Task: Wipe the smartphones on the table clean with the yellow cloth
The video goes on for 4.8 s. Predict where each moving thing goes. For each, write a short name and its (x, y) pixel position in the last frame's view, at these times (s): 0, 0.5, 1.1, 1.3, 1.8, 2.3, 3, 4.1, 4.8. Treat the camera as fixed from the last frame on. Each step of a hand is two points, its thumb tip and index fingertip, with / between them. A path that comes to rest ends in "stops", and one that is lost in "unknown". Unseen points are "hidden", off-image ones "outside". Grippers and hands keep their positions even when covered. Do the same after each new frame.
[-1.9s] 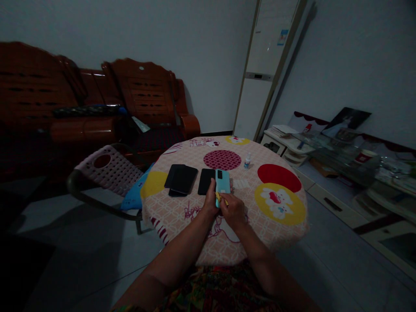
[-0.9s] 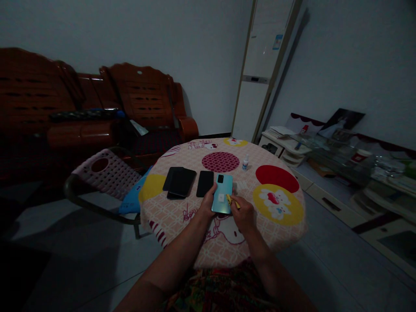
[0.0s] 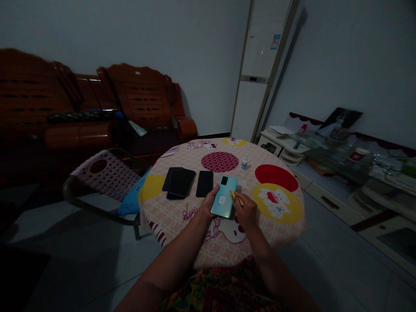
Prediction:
teal-backed smartphone: (225, 197) (225, 199) (222, 192) (224, 194) (229, 201) (230, 203) (232, 206) (230, 198) (229, 201)
small yellow cloth: (235, 196) (240, 187) (231, 208) (232, 205) (245, 187) (249, 190) (241, 182) (224, 202) (236, 183)
left hand: (219, 187)/(231, 191) (221, 187)/(232, 192) (216, 185)/(226, 187) (218, 186)/(229, 189) (225, 188)/(240, 195) (225, 188)/(243, 197) (229, 190)/(244, 199) (233, 194)/(235, 187) (232, 193)/(233, 185)
right hand: (237, 198)/(233, 194) (244, 187)/(239, 184) (234, 208)/(229, 204) (236, 205)/(231, 202) (249, 188)/(244, 184) (250, 188)/(246, 187) (243, 181)/(239, 183) (229, 201)/(221, 200) (240, 183)/(234, 181)

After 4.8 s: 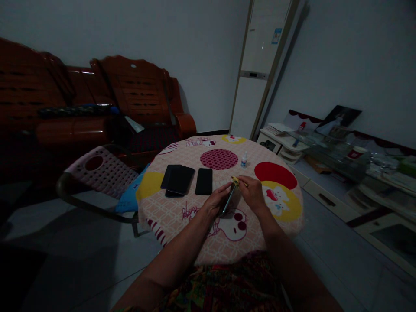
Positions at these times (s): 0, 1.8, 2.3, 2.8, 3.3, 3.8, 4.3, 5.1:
teal-backed smartphone: (228, 198) hidden (226, 189) stops
small yellow cloth: (236, 181) (223, 204) (238, 193) (228, 200) (248, 192) (227, 204) (223, 203) (224, 205)
right hand: (240, 181)/(234, 179) (229, 209)/(222, 203) (241, 196)/(238, 189) (234, 203)/(229, 197) (251, 195)/(250, 187) (233, 206)/(226, 199) (226, 207)/(222, 201) (228, 210)/(222, 203)

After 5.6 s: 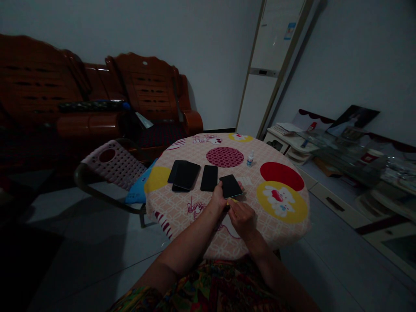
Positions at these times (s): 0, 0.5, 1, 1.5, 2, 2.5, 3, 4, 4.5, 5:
small yellow cloth: (228, 202) (228, 202) (233, 200) (233, 200) (233, 200) (232, 200) (233, 200) (244, 200) (247, 195) (244, 194)
left hand: (224, 181)/(235, 179) (224, 181)/(234, 180) (223, 181)/(234, 180) (223, 181)/(234, 179) (223, 180)/(234, 179) (223, 181)/(234, 179) (223, 181)/(234, 179) (226, 180)/(237, 180) (230, 180)/(237, 188) (232, 184)/(240, 191)
right hand: (232, 207)/(227, 201) (232, 207)/(227, 200) (236, 205)/(231, 198) (236, 205)/(231, 199) (236, 205)/(230, 199) (235, 205)/(230, 199) (236, 205)/(230, 200) (245, 201)/(240, 195) (250, 195)/(246, 189) (247, 196)/(240, 189)

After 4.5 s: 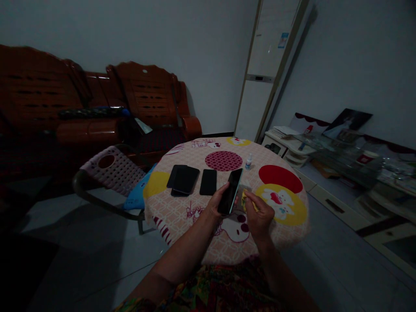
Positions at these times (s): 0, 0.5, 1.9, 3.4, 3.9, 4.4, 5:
small yellow cloth: (246, 198) (243, 198) (243, 198) (245, 194) (236, 195) (238, 194) (241, 192)
right hand: (249, 199)/(244, 193) (246, 199)/(238, 193) (247, 200)/(239, 194) (248, 197)/(244, 191) (242, 199)/(235, 192) stops

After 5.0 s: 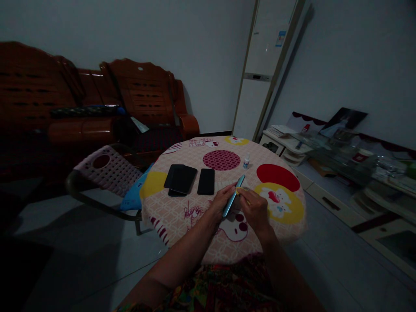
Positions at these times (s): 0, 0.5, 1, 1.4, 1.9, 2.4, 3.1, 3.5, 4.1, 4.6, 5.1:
small yellow cloth: (239, 192) (237, 195) (238, 194) (241, 194) (240, 195) (239, 196) (238, 197) (236, 207) (233, 201) (236, 191) (232, 188)
right hand: (243, 195)/(236, 190) (242, 198)/(234, 193) (242, 196)/(235, 193) (242, 195)/(236, 190) (242, 195)/(236, 191) (241, 197)/(234, 193) (240, 199)/(234, 195) (237, 206)/(232, 189) (233, 201)/(230, 184) (240, 191)/(234, 184) (233, 189)/(229, 187)

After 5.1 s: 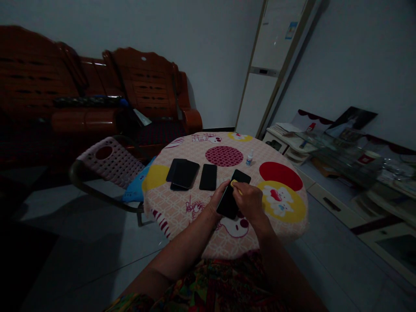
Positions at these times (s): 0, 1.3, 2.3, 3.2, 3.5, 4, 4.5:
teal-backed smartphone: (233, 194) (231, 192) (230, 191) (230, 191) (231, 193) (232, 196) (221, 185)
small yellow cloth: (235, 185) (243, 181) (239, 186) (232, 206) (236, 189) (225, 197) (229, 207)
left hand: (230, 182)/(237, 186) (226, 179)/(237, 181) (225, 178)/(235, 180) (224, 178)/(242, 178) (228, 180)/(239, 182) (230, 181)/(242, 184) (216, 174)/(229, 171)
right hand: (236, 186)/(232, 184) (245, 184)/(241, 179) (241, 186)/(236, 183) (234, 205)/(228, 203) (238, 190)/(233, 186) (226, 199)/(220, 197) (231, 206)/(225, 204)

